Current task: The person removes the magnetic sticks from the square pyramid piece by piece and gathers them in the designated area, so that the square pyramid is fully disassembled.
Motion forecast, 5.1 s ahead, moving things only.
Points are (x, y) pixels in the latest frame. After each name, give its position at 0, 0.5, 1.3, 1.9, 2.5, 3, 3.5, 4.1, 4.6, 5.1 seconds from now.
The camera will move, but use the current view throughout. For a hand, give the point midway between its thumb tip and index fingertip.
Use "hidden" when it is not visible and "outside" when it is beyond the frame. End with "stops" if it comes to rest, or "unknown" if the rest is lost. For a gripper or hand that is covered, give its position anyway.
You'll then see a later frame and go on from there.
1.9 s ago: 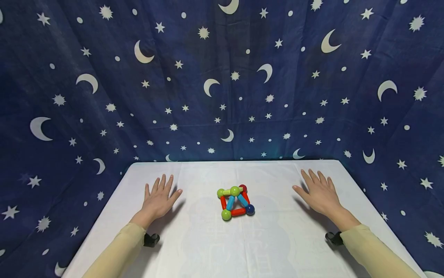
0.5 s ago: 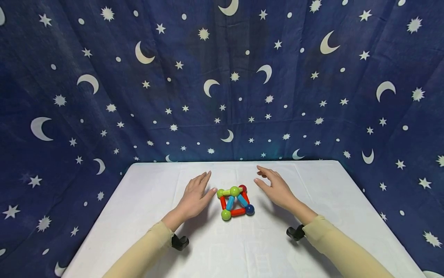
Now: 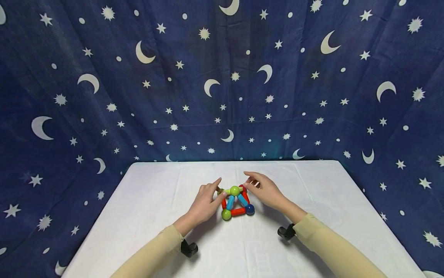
light blue magnetic stick: (230, 203) (231, 201) (228, 193) (225, 191) (222, 189) (216, 188) (224, 177) stops
light blue magnetic stick: (243, 201) (242, 201) (238, 202) (234, 198) (234, 197) (234, 197) (230, 194) (229, 191) (229, 191) (224, 193)
left hand: (225, 187) (231, 196) (233, 191) (231, 188) (226, 186) (216, 192) (224, 194) (233, 191) (233, 191) (227, 189)
right hand: (245, 179) (238, 187) (235, 189) (233, 184) stops

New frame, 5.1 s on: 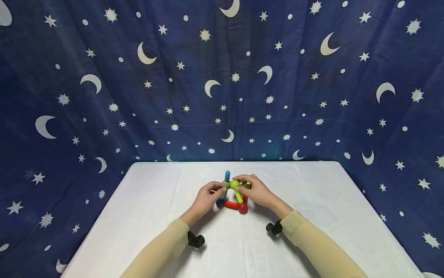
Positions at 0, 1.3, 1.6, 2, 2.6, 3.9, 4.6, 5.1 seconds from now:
magnetic pyramid frame with red square base: (234, 197) (233, 195) (234, 195) (235, 192) (235, 193) (234, 192) (226, 190) (224, 189)
green magnetic ball: (234, 185) (233, 181) (234, 182) (235, 182) (235, 185) (257, 184) (254, 191) (251, 191)
lime green magnetic stick: hidden hidden hidden hidden hidden (251, 193) (246, 195) (241, 195)
light blue magnetic stick: (228, 177) (238, 171) (239, 170) (244, 172) (244, 174) (243, 176) (239, 177) (237, 177)
light blue magnetic stick: (223, 193) (221, 180) (223, 179) (224, 175) (224, 177) (223, 177) (220, 173) (218, 172)
left hand: (226, 189) (234, 194) (235, 194) (232, 192) (234, 191) (224, 193) (246, 196) (248, 194)
right hand: (236, 184) (239, 179) (237, 178) (237, 182) (236, 183) (258, 184) (256, 192) (253, 193)

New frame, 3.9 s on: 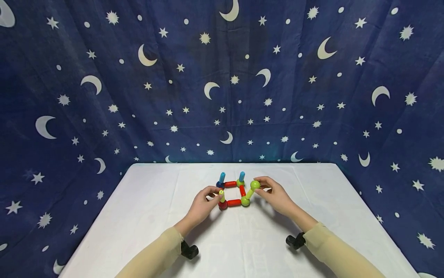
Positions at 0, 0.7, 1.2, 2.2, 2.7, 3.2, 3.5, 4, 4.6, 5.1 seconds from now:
magnetic pyramid frame with red square base: (232, 193) (225, 191) stops
green magnetic ball: (255, 185) (253, 192) (250, 192) (248, 190) (259, 183) (269, 179) (271, 178) (271, 181) stops
lime green magnetic stick: (250, 194) (244, 196) (240, 196) stops
left hand: (223, 194) (244, 197) (247, 195) (246, 194) (246, 195) (232, 199) stops
right hand: (256, 185) (255, 193) (252, 193) (250, 191) (260, 184) (271, 180) (273, 178) (272, 181) stops

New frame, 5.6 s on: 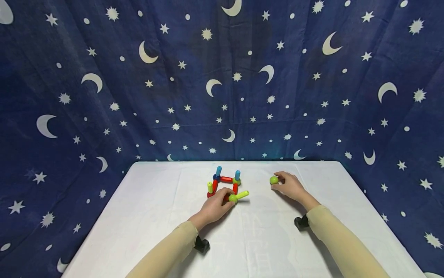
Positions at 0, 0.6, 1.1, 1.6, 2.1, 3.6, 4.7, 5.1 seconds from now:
lime green magnetic stick: (242, 195) (243, 194) (242, 192) (241, 191) (241, 190) (243, 193) (275, 197) (275, 197)
right hand: (275, 179) (254, 193) (245, 192) (245, 190) (244, 191) (246, 192) (277, 197) (277, 197)

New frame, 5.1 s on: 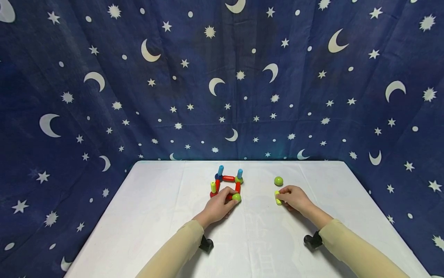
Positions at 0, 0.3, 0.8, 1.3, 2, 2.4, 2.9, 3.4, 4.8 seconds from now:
light blue magnetic stick: (240, 174) (240, 174) (240, 175) (246, 187) (241, 192) (242, 190) (241, 189) (241, 189) (288, 188)
light blue magnetic stick: (221, 170) (221, 170) (221, 171) (230, 175) stops
left hand: (239, 200) (239, 200) (239, 201) (235, 211) (225, 201) (237, 198) stops
right hand: (280, 197) (281, 197) (283, 189) (251, 188) (242, 192) (245, 190) (244, 188) (243, 188) (289, 186)

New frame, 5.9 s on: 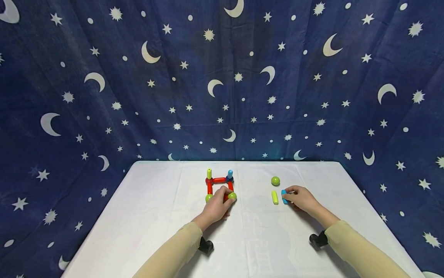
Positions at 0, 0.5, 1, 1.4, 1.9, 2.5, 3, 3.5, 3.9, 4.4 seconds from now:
magnetic pyramid frame with red square base: (220, 189) (220, 189) (225, 192) (231, 195) (227, 191) (225, 188) stops
light blue magnetic stick: (230, 174) (230, 174) (239, 180) (245, 189) (244, 190) (244, 188) (245, 188) (245, 188) (246, 188) (249, 187)
left hand: (235, 198) (235, 199) (238, 204) (233, 211) (223, 205) (237, 197) stops
right hand: (286, 195) (286, 194) (279, 184) (246, 190) (244, 191) (244, 188) (248, 188) (248, 188) (248, 187) (252, 185)

